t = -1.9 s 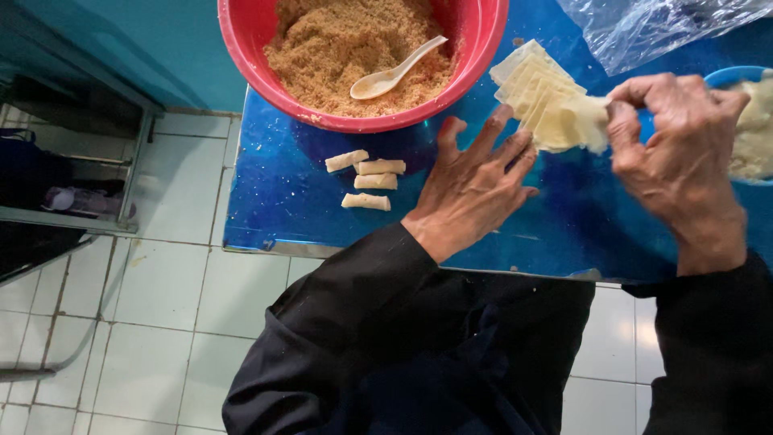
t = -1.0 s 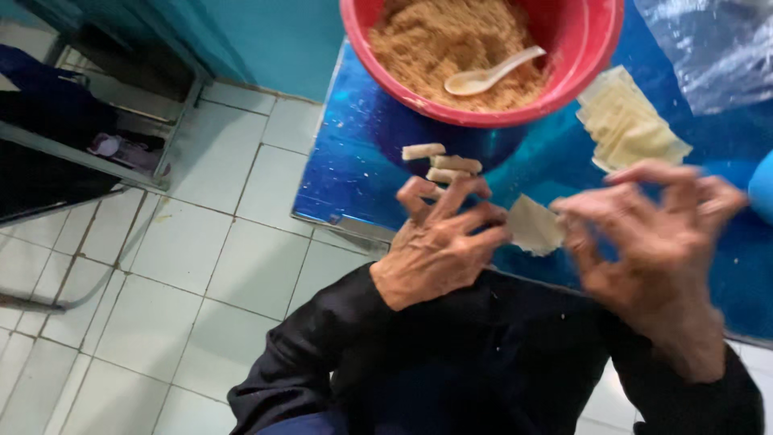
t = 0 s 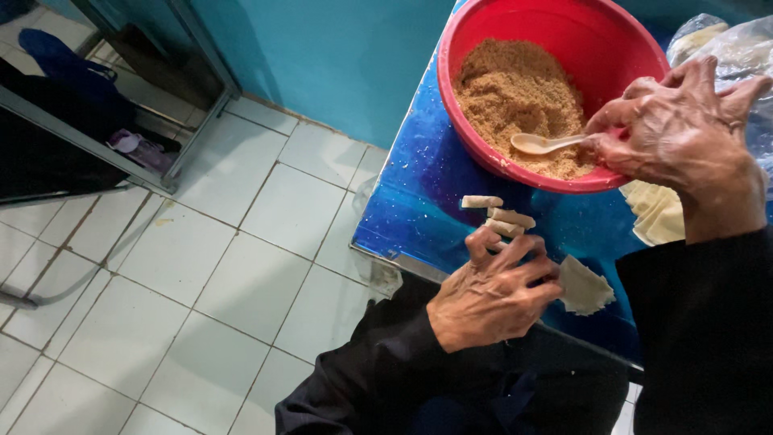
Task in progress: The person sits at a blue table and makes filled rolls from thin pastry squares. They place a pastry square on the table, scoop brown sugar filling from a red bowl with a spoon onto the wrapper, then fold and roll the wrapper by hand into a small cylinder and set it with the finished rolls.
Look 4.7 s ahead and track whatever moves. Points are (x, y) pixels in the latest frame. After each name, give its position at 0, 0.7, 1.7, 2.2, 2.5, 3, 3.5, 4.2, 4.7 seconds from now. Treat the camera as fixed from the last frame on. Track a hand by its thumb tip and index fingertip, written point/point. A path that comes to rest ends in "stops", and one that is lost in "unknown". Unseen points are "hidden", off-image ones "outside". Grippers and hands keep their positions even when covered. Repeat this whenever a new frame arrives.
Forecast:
white plastic spoon: (550, 144) (543, 135) (585, 141) (623, 141) (633, 146) (644, 163) (606, 284) (607, 288) (584, 136)
right hand: (587, 158)/(606, 134) (567, 149)/(573, 147) (617, 129)/(605, 134) (661, 135)/(649, 122) (670, 141)/(654, 132) (692, 171)/(666, 156) (627, 289)/(621, 283) (633, 301)/(627, 294) (618, 158)/(613, 135)

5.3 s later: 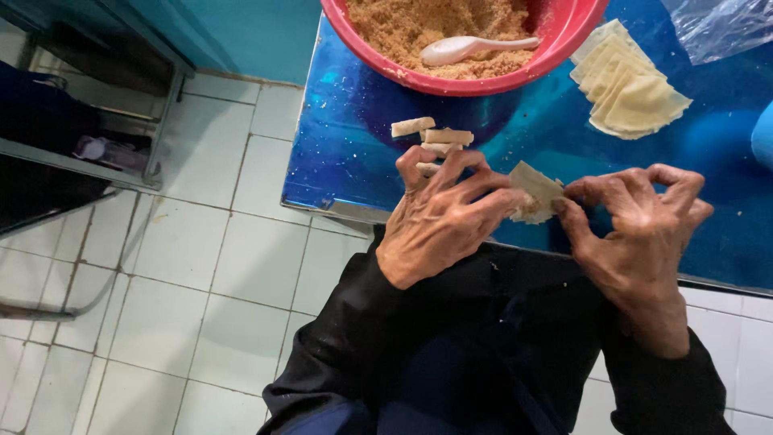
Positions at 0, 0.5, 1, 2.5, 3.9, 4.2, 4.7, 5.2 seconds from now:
thin pastry wrapper: (535, 195) (530, 195) (528, 194) (525, 185) (522, 178) (523, 176) (521, 169) (531, 149)
left hand: (508, 211)/(522, 198) (505, 218)/(519, 202) (511, 212)/(512, 204) (502, 204)/(515, 182) (510, 193)/(514, 173) (511, 197)/(518, 174) (466, 193)/(517, 136) (451, 154)/(436, 120)
right hand: (564, 209)/(577, 202) (550, 216)/(556, 201) (542, 218)/(543, 199) (537, 211)/(540, 191) (535, 194)/(542, 180) (536, 192)/(542, 172) (548, 205)/(539, 165) (549, 180)/(555, 146)

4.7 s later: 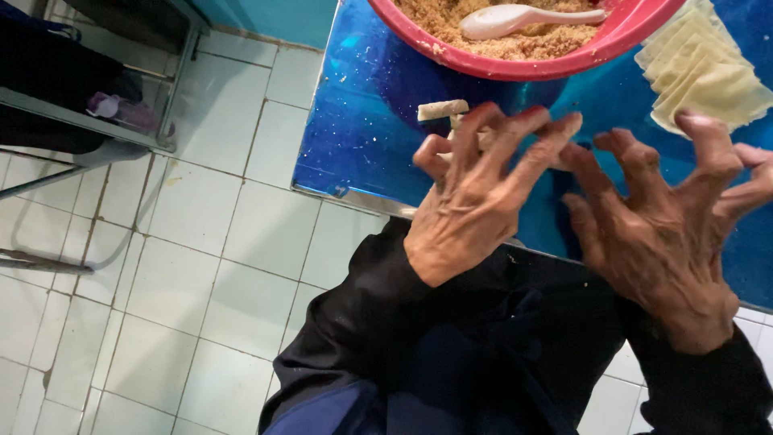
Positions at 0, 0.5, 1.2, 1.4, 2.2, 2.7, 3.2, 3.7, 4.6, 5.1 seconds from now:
white plastic spoon: (527, 16) (527, 16) (527, 16) (527, 16) (527, 16) (527, 16) (527, 16) (527, 16) outside outside
thin pastry wrapper: (560, 162) (573, 140) hidden hidden (424, 159) stops
thin pastry wrapper: hidden hidden (709, 91) (705, 92) (703, 90) outside (585, 182) (592, 191) stops
left hand: (495, 185)/(564, 125) (484, 143)/(473, 104) (496, 146)/(472, 108) (525, 160)/(507, 120) (628, 177)/(639, 116) (633, 172)/(657, 105) (532, 200)/(548, 191) (562, 209)/(549, 192) (567, 220)/(562, 193) (557, 210)/(561, 187)
right hand: (584, 203)/(580, 158) (587, 174)/(600, 136) (686, 139)/(696, 126) (720, 133)/(728, 124) (758, 103)/(751, 104) outside (567, 212)/(573, 196) (580, 6)/outside outside outside

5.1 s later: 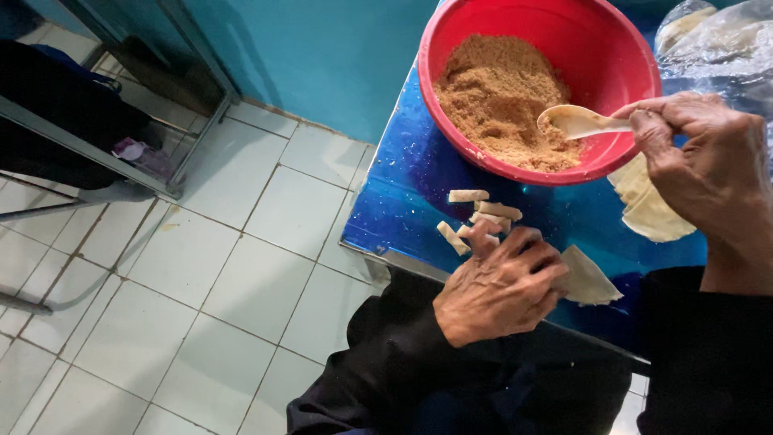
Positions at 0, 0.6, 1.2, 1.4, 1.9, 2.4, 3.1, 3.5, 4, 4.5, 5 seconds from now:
white plastic spoon: (589, 122) (569, 143) (642, 202) (627, 264) (610, 278) (598, 280) (608, 284) (612, 287) (667, 167) (524, 153) (524, 153)
left hand: (554, 296)/(558, 276) (544, 287)/(550, 261) (546, 281)/(545, 271) (538, 281)/(541, 272) (538, 279)/(543, 270) (538, 280)/(545, 270) (542, 280)/(546, 272) (540, 282)/(546, 273) (545, 281)/(551, 272) (545, 285)/(550, 270) (543, 283)/(528, 267)
right hand: (639, 112)/(632, 112) (611, 134)/(607, 134) (696, 200)/(681, 205) (668, 270)/(657, 272) (648, 291)/(643, 283) (648, 297)/(637, 290) (660, 302)/(656, 298) (661, 310)/(659, 302) (667, 221)/(663, 203) (597, 173)/(608, 136) (622, 296)/(631, 292)

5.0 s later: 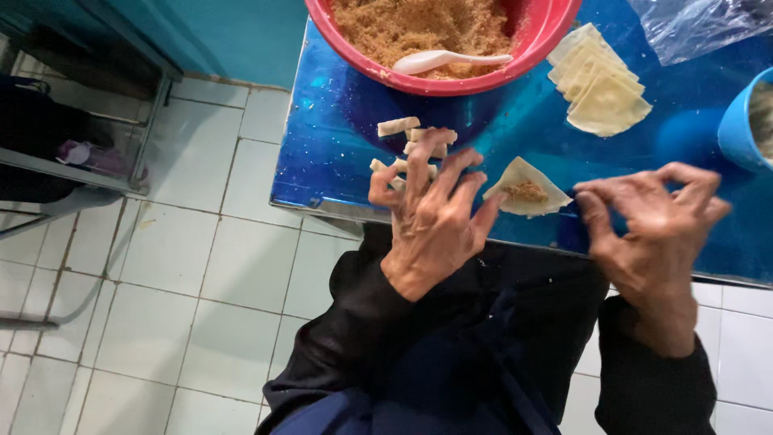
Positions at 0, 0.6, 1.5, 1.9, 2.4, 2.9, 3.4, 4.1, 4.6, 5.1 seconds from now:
thin pastry wrapper: (527, 190) (530, 191) (527, 188) (526, 185) (524, 180) (523, 178) (522, 172) (525, 171) (524, 165) (519, 143)
left hand: (495, 201)/(477, 187) (501, 200)/(502, 191) (500, 207)/(505, 201) (505, 206)/(511, 193) (502, 196)/(516, 179) (506, 201)/(516, 179) (498, 192)/(517, 166) (502, 187)/(515, 167) (497, 176)/(514, 150) (400, 142)/(381, 104)
right hand: (582, 199)/(590, 193) (552, 201)/(565, 203) (533, 225)/(538, 201) (529, 209)/(535, 202) (541, 193)/(539, 181) (534, 186)/(536, 183) (526, 193)/(531, 179) (533, 185)/(539, 175) (545, 181)/(538, 166) (527, 174)/(545, 137)

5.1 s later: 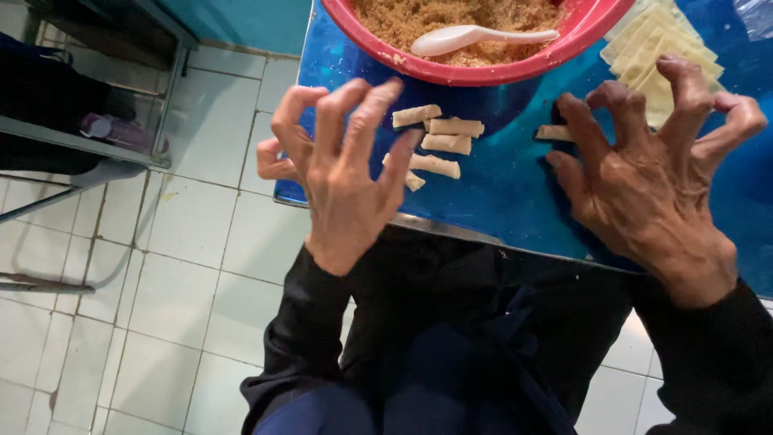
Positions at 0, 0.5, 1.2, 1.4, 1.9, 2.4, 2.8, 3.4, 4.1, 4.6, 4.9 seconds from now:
white plastic spoon: (478, 35) (478, 35) (478, 35) (478, 35) (478, 35) (478, 35) (478, 35) (503, 28) outside outside (628, 27)
thin pastry wrapper: (559, 132) (545, 127) (455, 120) stops
thin pastry wrapper: (664, 92) (664, 92) (664, 92) (675, 74) (747, 29) (705, 57) (543, 174) (558, 178) stops
left hand: (419, 129)/(397, 86) (432, 148)/(414, 90) (458, 164)/(445, 109) (541, 200)/(553, 144) (585, 188)/(610, 119) (515, 197)/(535, 134) (497, 204)/(515, 189) (510, 206)/(522, 198) (514, 205)/(527, 197) (514, 206)/(526, 197) (516, 209)/(518, 197)
right hand: (564, 164)/(590, 121) (571, 142)/(580, 128) (682, 130)/(699, 124) (695, 118)/(701, 114) outside (698, 96)/(695, 93) (551, 209)/(544, 198) (552, 22)/(562, 10) outside outside outside/(707, 18)

